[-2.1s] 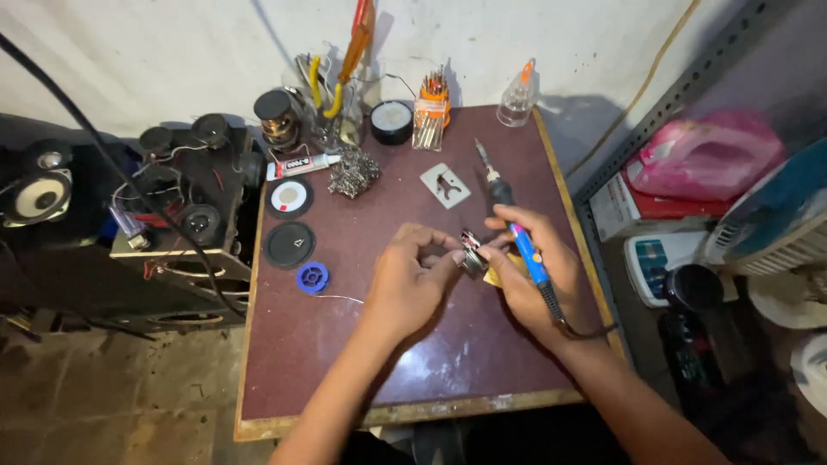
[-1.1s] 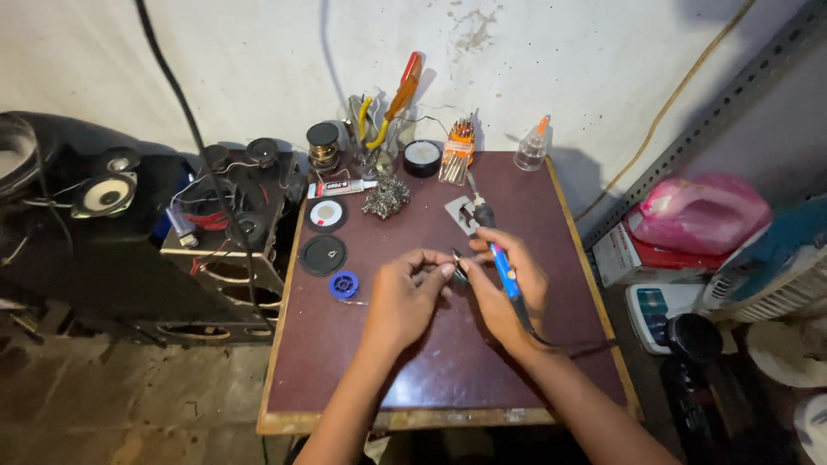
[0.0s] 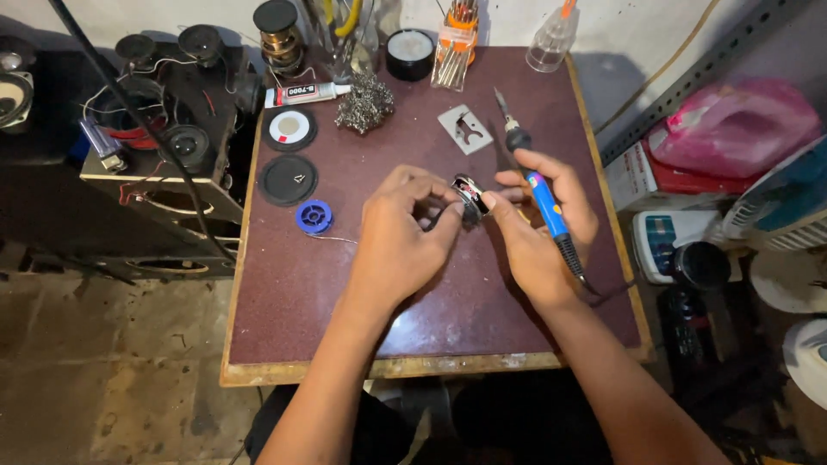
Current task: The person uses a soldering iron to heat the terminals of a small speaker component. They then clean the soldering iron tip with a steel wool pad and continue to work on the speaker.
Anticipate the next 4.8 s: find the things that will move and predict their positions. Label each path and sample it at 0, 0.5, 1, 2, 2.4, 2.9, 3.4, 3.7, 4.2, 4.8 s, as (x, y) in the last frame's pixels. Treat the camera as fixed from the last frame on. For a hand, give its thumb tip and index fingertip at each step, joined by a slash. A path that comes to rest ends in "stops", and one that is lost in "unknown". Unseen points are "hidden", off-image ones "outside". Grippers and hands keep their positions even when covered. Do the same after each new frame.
blue soldering iron: (526, 160) (525, 157) (540, 157) (556, 275) stops
right hand: (488, 189)/(521, 153) (487, 187)/(517, 152) (512, 183)/(532, 149) (562, 297)/(557, 265) stops

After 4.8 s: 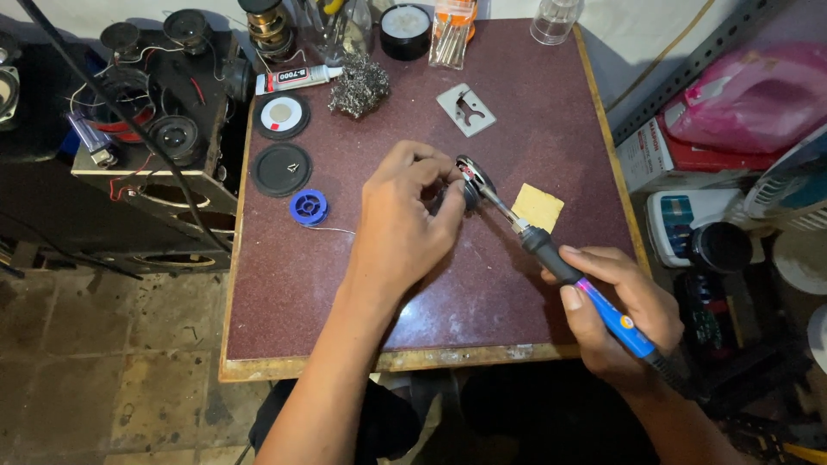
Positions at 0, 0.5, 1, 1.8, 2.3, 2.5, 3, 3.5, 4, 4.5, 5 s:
right hand: (567, 285)/(562, 253) (569, 285)/(563, 250) (568, 282)/(562, 249) (585, 279)/(581, 245) (583, 278)/(579, 246) (581, 280)/(577, 248) (574, 284)/(567, 250) (574, 283)/(571, 249) (565, 288)/(562, 253) (560, 286)/(560, 254) (556, 286)/(554, 253)

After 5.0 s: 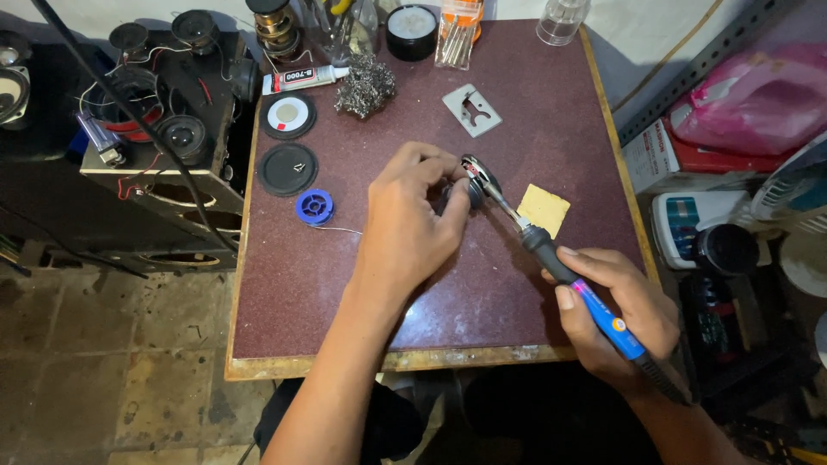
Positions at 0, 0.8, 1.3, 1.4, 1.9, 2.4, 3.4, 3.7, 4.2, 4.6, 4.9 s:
right hand: (562, 287)/(560, 254) (578, 281)/(576, 246) (576, 279)/(574, 247) (575, 280)/(573, 246) (569, 281)/(564, 250) (565, 284)/(562, 249) (577, 279)/(576, 247) (577, 277)/(576, 247) (570, 279)/(568, 250) stops

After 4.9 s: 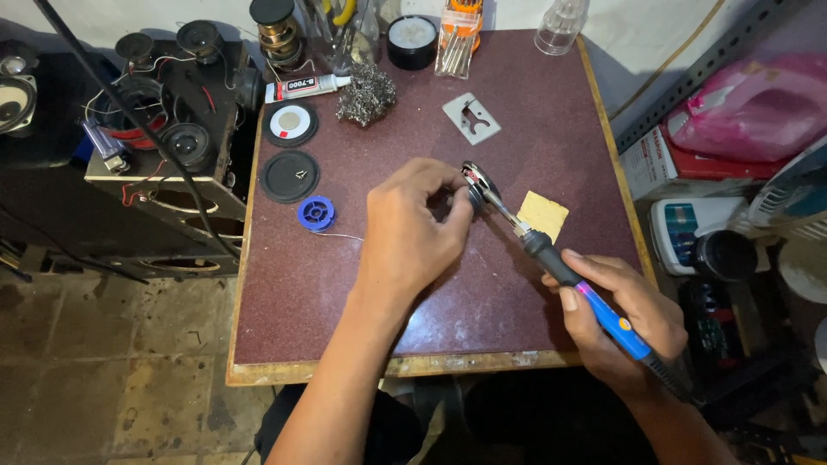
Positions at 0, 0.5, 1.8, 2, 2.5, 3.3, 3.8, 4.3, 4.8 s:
blue soldering iron: (557, 267) (557, 266) (620, 242) (628, 226) (611, 151) (531, 165) (524, 168) (524, 168) (549, 152)
left hand: (460, 192)/(466, 192) (461, 192)/(465, 193) (466, 198)/(466, 184) (474, 205)/(469, 186) (472, 204)/(473, 198) stops
right hand: (564, 285)/(565, 255) (570, 284)/(566, 255) (640, 263)/(636, 226) (652, 248)/(635, 218) (649, 157)/(620, 127) (493, 201)/(500, 179) (497, 205)/(494, 183) (497, 200)/(495, 187) (526, 184)/(523, 170)

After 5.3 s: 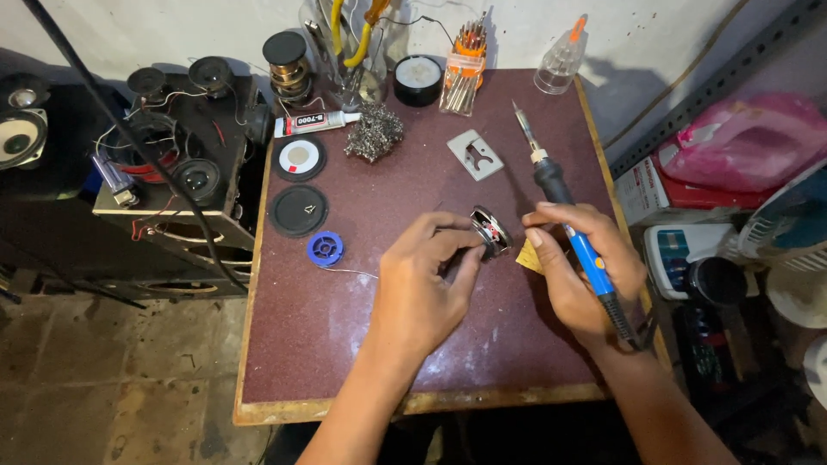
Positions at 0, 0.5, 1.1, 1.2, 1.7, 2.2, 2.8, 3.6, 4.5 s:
blue soldering iron: (558, 196) (562, 197) (572, 195) (580, 195) (651, 201) (629, 201) (590, 227) (576, 240) (541, 224)
small round metal speaker: (488, 231) (489, 231) (490, 230) (490, 231) (489, 233) (489, 240) (490, 238) (490, 238) (449, 224)
left hand: (478, 251)/(480, 244) (480, 247)/(482, 240) (482, 246)/(483, 242) (481, 246)/(483, 242) (476, 245)/(480, 237) (473, 251)/(476, 239) (599, 261)/(607, 253) (594, 263)/(581, 261) (465, 240)/(446, 194)
right hand: (534, 225)/(543, 205) (539, 225)/(544, 207) (573, 225)/(564, 201) (583, 228)/(581, 192) (691, 218)/(666, 183) (658, 211)/(635, 185) (613, 251)/(599, 211) (601, 305)/(624, 239) (551, 248)/(544, 213)

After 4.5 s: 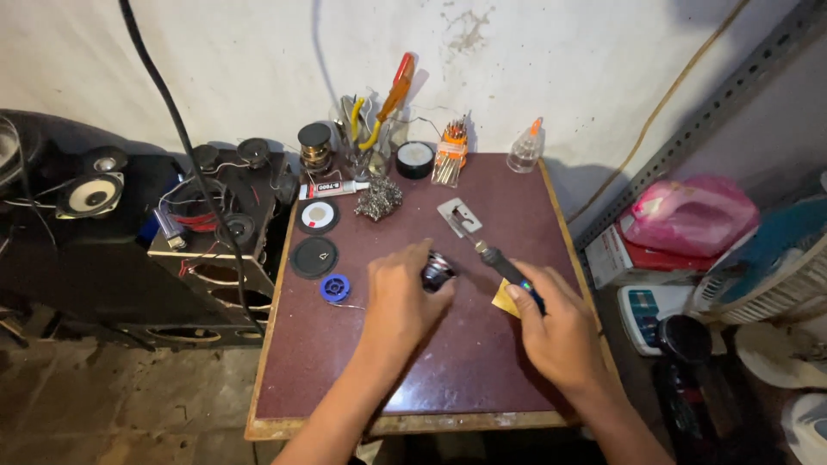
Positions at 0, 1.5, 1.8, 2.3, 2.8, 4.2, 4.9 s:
blue soldering iron: (508, 270) (504, 272) (502, 273) (502, 275) (500, 278) (511, 307) (508, 305)
left hand: (450, 284)/(435, 247) (439, 299)/(416, 291) (431, 291)/(423, 283) (421, 283)/(424, 278) (418, 278)/(419, 273) stops
right hand: (515, 288)/(510, 261) (505, 280)/(504, 259) (503, 280)/(502, 260) (503, 282)/(501, 260) (503, 285)/(499, 263) (519, 317)/(513, 292) (515, 314)/(509, 291)

